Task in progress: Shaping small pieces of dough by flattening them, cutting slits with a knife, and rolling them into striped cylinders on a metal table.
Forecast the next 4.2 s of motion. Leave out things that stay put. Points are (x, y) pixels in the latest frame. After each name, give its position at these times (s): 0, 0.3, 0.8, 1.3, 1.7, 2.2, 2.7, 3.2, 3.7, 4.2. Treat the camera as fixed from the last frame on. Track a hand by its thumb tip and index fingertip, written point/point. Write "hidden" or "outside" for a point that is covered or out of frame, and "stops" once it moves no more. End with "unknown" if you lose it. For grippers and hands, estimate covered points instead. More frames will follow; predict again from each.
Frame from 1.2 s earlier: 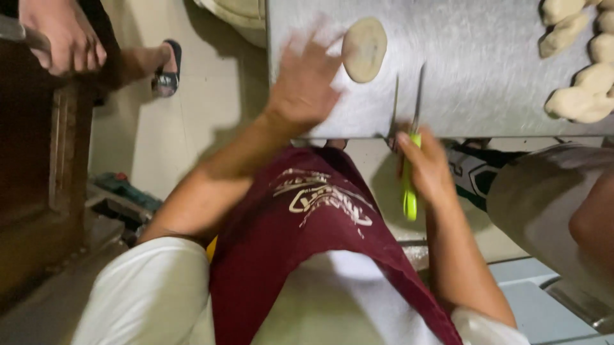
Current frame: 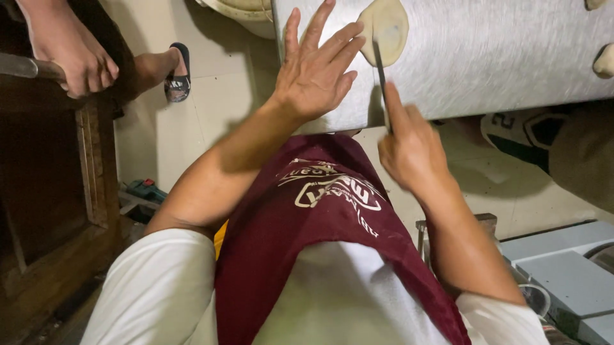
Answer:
green-handled knife: (387, 110) (390, 95) (406, 108) (408, 86) (476, 43) outside stops
small piece of filled dough: (383, 32) (385, 33) (388, 31) (382, 26) (383, 33) (382, 36) (392, 72) (389, 35) (389, 47) (383, 14)
left hand: (357, 76)/(361, 39) (368, 80)/(374, 34) (379, 76)/(383, 31) (391, 75)/(391, 22) (376, 47)/(376, 10) (400, 44)/(379, 12) (396, 89)/(381, 51) (387, 58)/(380, 39) (380, 65)/(377, 33) (372, 36)/outside
right hand: (392, 132)/(391, 80) (395, 121)/(398, 66) (407, 131)/(411, 81) (418, 117)/(419, 60) (479, 64)/(485, 17) (396, 4)/(392, 3) (401, 60)/(398, 50) (396, 53)/(399, 30) (395, 59)/(394, 27) (391, 34)/outside

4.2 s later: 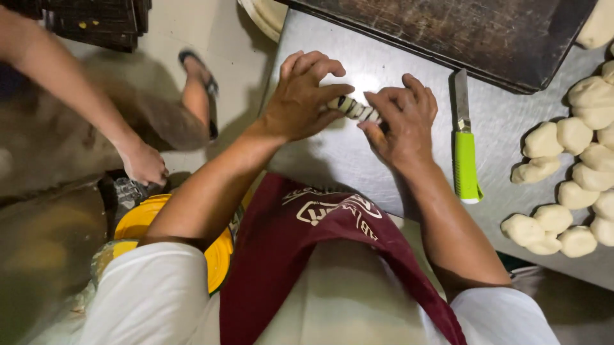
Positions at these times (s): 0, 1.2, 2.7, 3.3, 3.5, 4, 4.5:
green-handled knife: (464, 137) (464, 137) (464, 137) (375, 200) (340, 188) (335, 180) (343, 201)
small piece of filled dough: (356, 109) outside hidden hidden hidden hidden hidden
small piece of filled dough: hidden outside (338, 125) (342, 131) stops
left hand: (344, 119)/(349, 89) (416, 43)/outside (349, 196)/(360, 142) (314, 165)/(310, 128) (316, 157)/(323, 135) (319, 163)/(330, 128) (327, 162)/(338, 127)
right hand: (356, 127)/(369, 95) outside (364, 84)/(361, 62) (367, 213)/(390, 162) (334, 204)/(344, 152) (328, 199)/(340, 151) (337, 213)/(349, 164)

